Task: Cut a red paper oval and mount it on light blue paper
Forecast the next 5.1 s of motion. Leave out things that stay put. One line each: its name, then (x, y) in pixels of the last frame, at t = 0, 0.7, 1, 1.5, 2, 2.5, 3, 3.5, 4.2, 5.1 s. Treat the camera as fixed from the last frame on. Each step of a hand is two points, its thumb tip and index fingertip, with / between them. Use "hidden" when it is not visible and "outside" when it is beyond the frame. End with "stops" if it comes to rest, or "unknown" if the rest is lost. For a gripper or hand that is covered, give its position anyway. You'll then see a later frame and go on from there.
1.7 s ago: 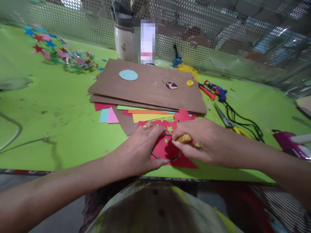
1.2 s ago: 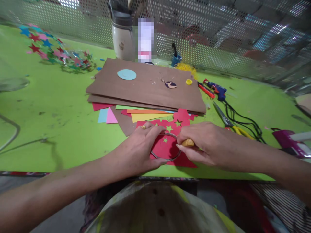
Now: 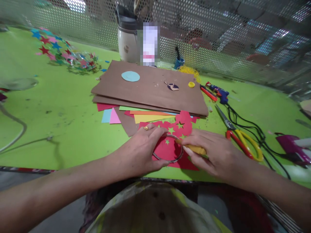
yellow pen: (193, 148) (189, 149) (179, 143) (186, 140) (192, 144) (185, 144) (174, 150) (187, 147) (195, 131) (193, 144)
metal ring bangle: (167, 148) (167, 149) (167, 148) (167, 148) (167, 148) (166, 149) (160, 149) (166, 147) stops
left hand: (168, 160)/(168, 138) (169, 162)/(169, 137) (168, 159)/(169, 137) (168, 161)/(169, 136) (167, 161)/(167, 136) (167, 161)/(167, 135) (160, 155)/(167, 136) (168, 159)/(169, 137) (166, 159)/(167, 135) (168, 161)/(166, 136)
right hand: (187, 150)/(183, 150) (184, 150)/(182, 156) (176, 141)/(176, 149) (181, 143)/(179, 144) (186, 144)/(188, 154) (179, 147)/(176, 145) (166, 155)/(163, 151) (184, 148)/(183, 153) (191, 134)/(191, 138) (186, 147)/(183, 147)

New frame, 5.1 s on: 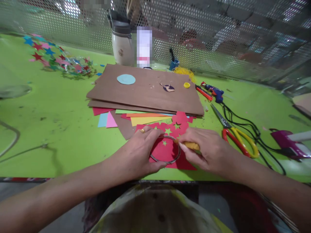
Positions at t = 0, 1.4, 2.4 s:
yellow pen: (189, 145) (213, 123) (203, 101)
metal ring bangle: (164, 150) (164, 150) (129, 93)
left hand: (165, 163)/(164, 138) (167, 164)/(167, 136) (127, 101)/(117, 86)
right hand: (182, 148)/(180, 148) (209, 119)/(205, 123) (201, 124)/(196, 112)

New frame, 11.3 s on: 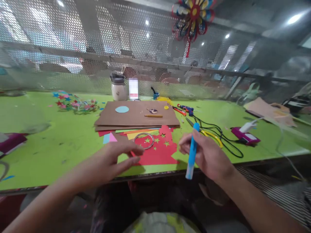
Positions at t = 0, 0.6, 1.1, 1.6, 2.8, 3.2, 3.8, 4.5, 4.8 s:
yellow pen: (154, 116) (154, 116) (154, 116) (150, 118) (152, 132) (150, 134) (151, 104) (150, 97) (150, 97)
blue marker: (193, 150) (167, 120) (180, 112) (154, 113) (164, 127) (161, 127) (156, 102) (176, 103) (178, 118)
left hand: (137, 159)/(143, 155) (166, 127)/(165, 134) (153, 134)/(152, 142) (134, 124)/(135, 127) (141, 132)/(145, 126) (138, 137)/(146, 129) (133, 125)/(137, 113) (140, 141)/(141, 141) (136, 143)/(133, 143)
right hand: (193, 130)/(183, 143) (165, 112)/(163, 121) (179, 104)/(177, 110) (152, 117)/(152, 114) (159, 130)/(157, 131) (155, 131)/(156, 135) (150, 104)/(152, 104) (170, 103)/(169, 106) (179, 108)/(171, 117)

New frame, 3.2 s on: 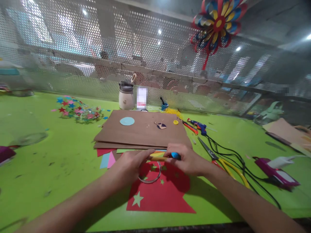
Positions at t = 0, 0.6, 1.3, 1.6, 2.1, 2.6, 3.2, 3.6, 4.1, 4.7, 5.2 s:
yellow pen: (158, 157) (160, 117) (159, 108) stops
metal ring bangle: (149, 171) (149, 171) (150, 169) (151, 169) (151, 169) (153, 171) (165, 183) (166, 186) stops
blue marker: (174, 155) (167, 116) (193, 123) (200, 150) (186, 154) (191, 166) (193, 166) (194, 167) (194, 167) (182, 178) (180, 179)
left hand: (144, 163)/(155, 153) (140, 148)/(146, 133) (147, 169)/(148, 168) (142, 174)/(138, 171) (152, 182)/(155, 155) (152, 180)/(158, 155) (162, 200)/(171, 163) (164, 205)/(173, 166) (163, 204)/(171, 166) (166, 206)/(170, 165) (167, 205)/(169, 167)
right hand: (166, 160)/(167, 164) (160, 119)/(162, 118) (186, 122)/(184, 125) (201, 137)/(189, 145) (182, 150)/(177, 155) (185, 168)/(179, 163) (188, 168)/(182, 163) (189, 169)/(182, 163) (189, 170)/(182, 163) (174, 202)/(170, 172) (174, 202)/(170, 175)

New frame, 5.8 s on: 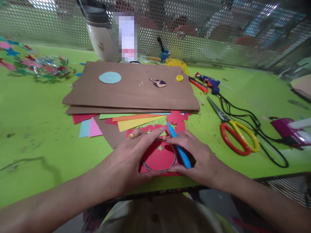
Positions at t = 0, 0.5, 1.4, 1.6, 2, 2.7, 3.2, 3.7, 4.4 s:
blue marker: (179, 146) (178, 146) (190, 163) (177, 157) (169, 158) (176, 158) (181, 162) (164, 164) (167, 167)
left hand: (163, 171)/(165, 131) (158, 169)/(164, 132) (157, 169)/(162, 130) (154, 170)/(161, 129) (155, 170)/(161, 130) (154, 169)/(161, 133) (156, 171)/(163, 133) (153, 167)/(163, 135) (156, 168)/(162, 135)
right hand: (169, 170)/(166, 143) (169, 169)/(166, 144) (179, 165)/(169, 156) (171, 161)/(164, 157) (165, 162)/(156, 156) (170, 161)/(164, 154) (176, 165)/(170, 156) (159, 165)/(152, 158) (163, 173)/(156, 171)

